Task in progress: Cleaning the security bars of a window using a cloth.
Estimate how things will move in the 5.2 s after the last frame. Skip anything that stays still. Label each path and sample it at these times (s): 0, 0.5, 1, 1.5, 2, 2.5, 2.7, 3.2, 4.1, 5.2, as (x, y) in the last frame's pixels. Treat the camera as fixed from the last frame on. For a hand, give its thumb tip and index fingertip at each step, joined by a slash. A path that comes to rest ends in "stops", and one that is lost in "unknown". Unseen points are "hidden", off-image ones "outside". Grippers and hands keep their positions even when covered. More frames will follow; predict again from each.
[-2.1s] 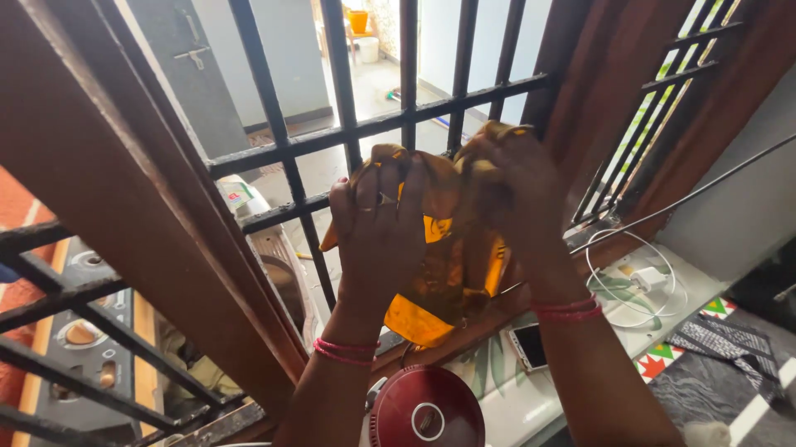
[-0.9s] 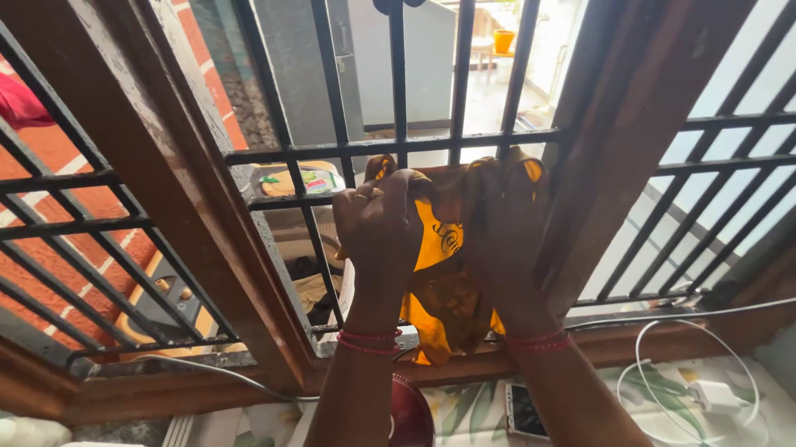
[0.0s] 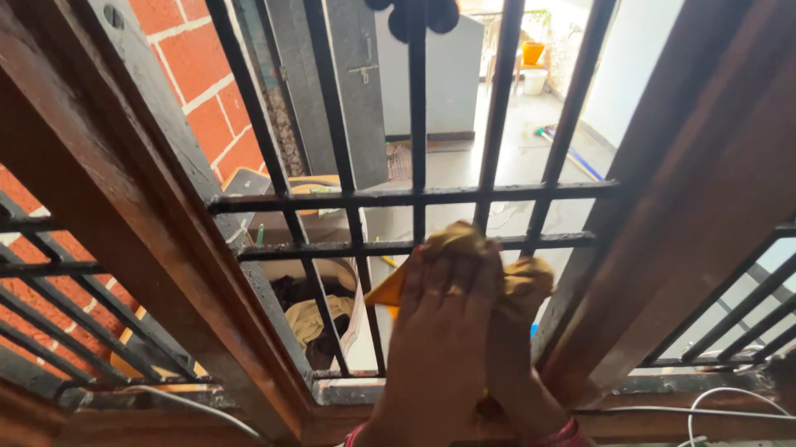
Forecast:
mustard yellow cloth: (498, 273) (508, 287) (534, 275) (557, 280) (543, 282) (486, 280) (420, 279) (287, 256) (526, 262) (346, 219)
left hand: (473, 307)/(479, 246) (492, 341)/(501, 288) (498, 346)/(500, 270) (537, 325)/(546, 269) (513, 318)/(513, 258) (451, 310)/(433, 253) (396, 304)/(372, 246) (270, 302)/(251, 241) (505, 295)/(470, 222) (375, 255)/(299, 189)
right hand: (460, 298)/(474, 256) (490, 314)/(499, 286) (543, 274)/(518, 251) (532, 313)/(541, 274) (501, 292)/(521, 246) (489, 260)/(511, 238) (408, 282)/(413, 254) (281, 287)/(276, 253) (545, 250)/(568, 220) (336, 235)/(331, 214)

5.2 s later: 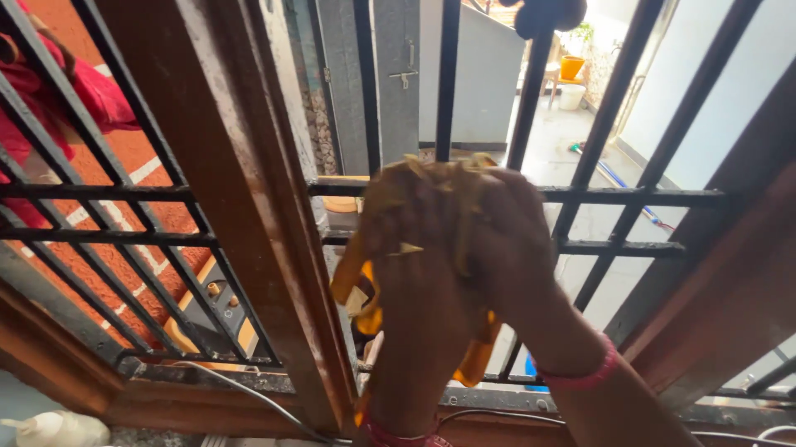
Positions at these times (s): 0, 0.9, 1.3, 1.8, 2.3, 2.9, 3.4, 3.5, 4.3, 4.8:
mustard yellow cloth: (454, 217) (601, 298) (553, 307) (410, 291) (508, 352) (520, 333) (515, 355) (513, 350) (507, 381) (528, 350)
left hand: (475, 253)/(417, 185) (575, 350)/(584, 303) (534, 353)/(531, 280) (423, 307)/(382, 282) (498, 335)/(478, 309) (470, 322)/(486, 281) (482, 329)/(486, 330) (478, 324)/(481, 324) (484, 319)/(485, 323) (504, 298)/(502, 282)
right hand: (441, 231)/(441, 211) (623, 289)/(618, 259) (505, 335)/(533, 262) (390, 334)/(397, 289) (444, 366)/(463, 320) (486, 302)/(497, 270) (480, 315)/(493, 279) (488, 302)/(496, 270) (455, 367)/(474, 330) (476, 321)/(490, 293)

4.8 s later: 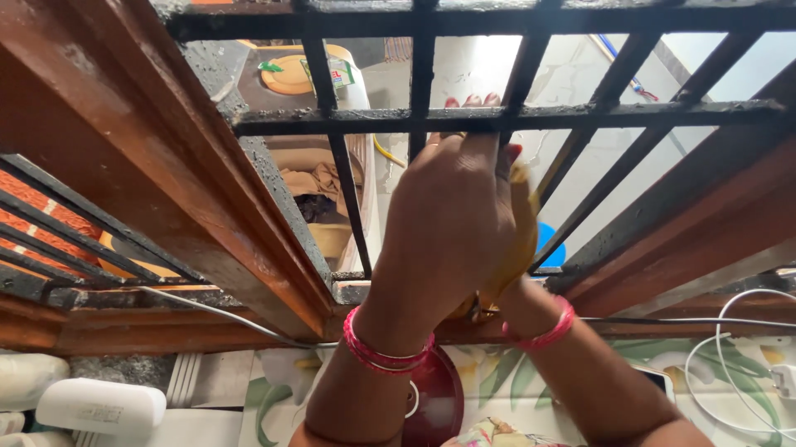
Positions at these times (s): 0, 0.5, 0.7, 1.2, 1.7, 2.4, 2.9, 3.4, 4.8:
mustard yellow cloth: (521, 230) (500, 275) (492, 290) (532, 226) (502, 270) (527, 231) (491, 266) (469, 299) (441, 296)
left hand: (506, 162)/(502, 138) (505, 170)/(505, 92) (511, 152)/(506, 135) (531, 156)/(512, 136) (533, 164)/(505, 131) (538, 161)/(515, 136) (505, 183)/(482, 166) (483, 223)/(476, 170) (405, 322)/(412, 252)
right hand: (458, 200)/(478, 163) (437, 244)/(457, 199) (447, 268)/(456, 236) (459, 220)/(473, 182) (452, 246)/(461, 209) (456, 239)/(474, 197) (445, 245)/(474, 192) (434, 271)/(440, 248) (409, 307)/(415, 275)

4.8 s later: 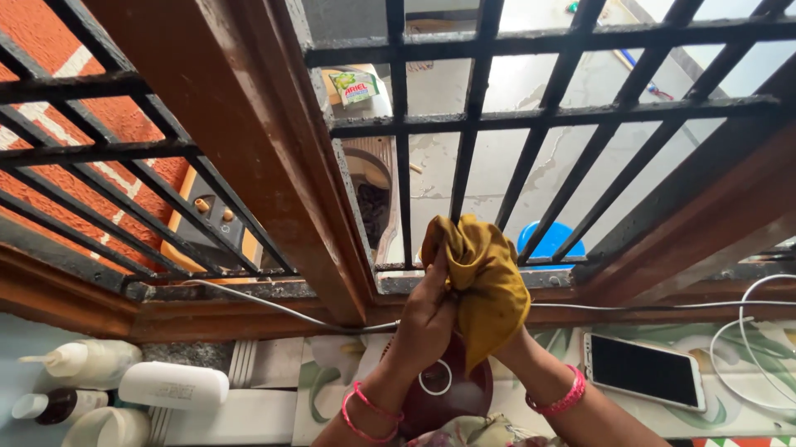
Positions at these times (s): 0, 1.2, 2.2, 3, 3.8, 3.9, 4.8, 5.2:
mustard yellow cloth: (479, 279) (461, 260) (477, 210) (458, 275) (464, 234) (464, 248) (430, 216) (414, 221)
left hand: (448, 302)/(451, 242) (443, 268)/(444, 223) (519, 283)/(465, 199) (490, 346)/(453, 290) (496, 305)/(475, 256) (492, 316)/(469, 265) (456, 251)/(403, 165) (456, 263)/(412, 194)
right hand: (450, 290)/(455, 262) (437, 256)/(442, 213) (496, 184)/(451, 178) (439, 261)/(436, 245) (447, 221)/(442, 200) (452, 231)/(446, 212) (434, 215)/(418, 189) (420, 245)/(393, 208)

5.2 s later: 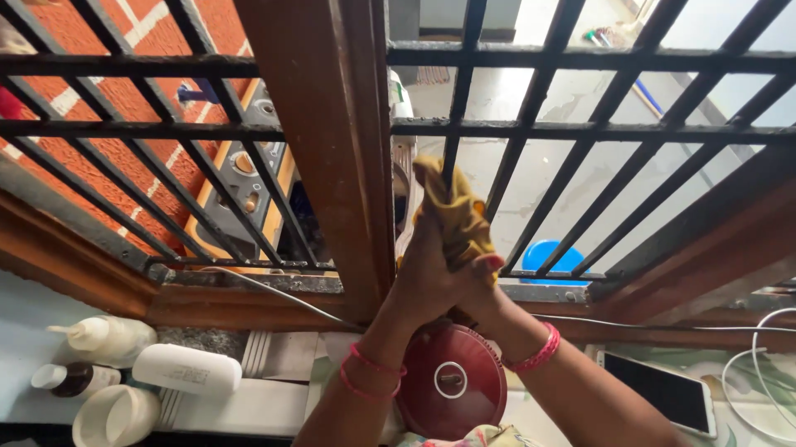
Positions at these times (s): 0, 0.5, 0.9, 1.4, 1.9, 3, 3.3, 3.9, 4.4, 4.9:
mustard yellow cloth: (458, 223) (449, 274) (538, 296) (525, 272) (573, 219) (552, 315) (557, 308) (644, 209) (582, 282) (587, 307)
left hand: (501, 266)/(460, 197) (478, 300)/(441, 257) (598, 365)/(561, 283) (579, 287)/(515, 235) (629, 259)/(570, 169) (551, 280)/(531, 262) (551, 288)/(526, 266) (615, 178)/(606, 150) (556, 254)/(545, 226) (551, 305)/(562, 275)
right hand: (460, 247)/(432, 211) (439, 302)/(431, 270) (504, 321)/(496, 301) (520, 293)/(516, 258) (566, 239)/(530, 207) (518, 323)/(519, 293) (528, 318)/(532, 297) (600, 199)/(606, 162) (540, 281)/(543, 247) (552, 314)/(559, 285)

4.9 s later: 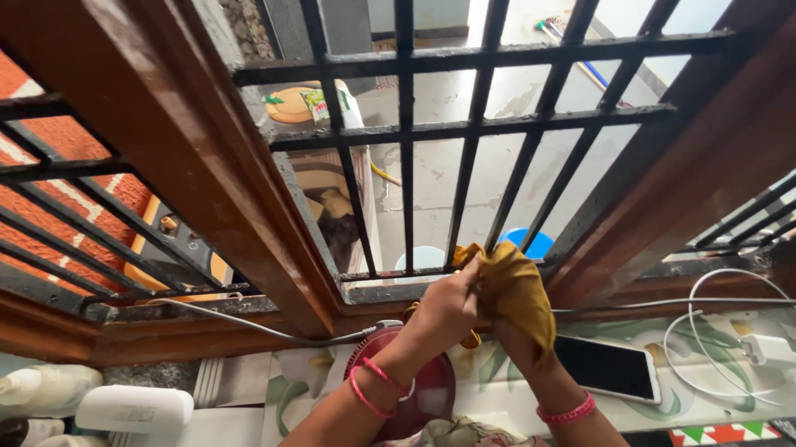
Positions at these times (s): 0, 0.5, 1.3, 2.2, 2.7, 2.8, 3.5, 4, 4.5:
mustard yellow cloth: (510, 288) (512, 282) (525, 231) (504, 272) (520, 281) (520, 281) (556, 186) (515, 270) (545, 275)
left hand: (471, 291)/(481, 260) (478, 290)/(483, 246) (511, 250)/(492, 195) (522, 296)/(478, 235) (501, 252)/(499, 246) (495, 243)/(500, 249) (507, 185)/(515, 136) (530, 286)/(473, 228) (556, 294)/(516, 240)
right hand: (484, 299)/(487, 270) (487, 289)/(498, 250) (507, 233)/(510, 199) (482, 272)/(478, 247) (494, 280)/(491, 266) (497, 279)/(498, 263) (578, 184)/(566, 156) (516, 264)/(501, 249) (521, 280)/(526, 253)

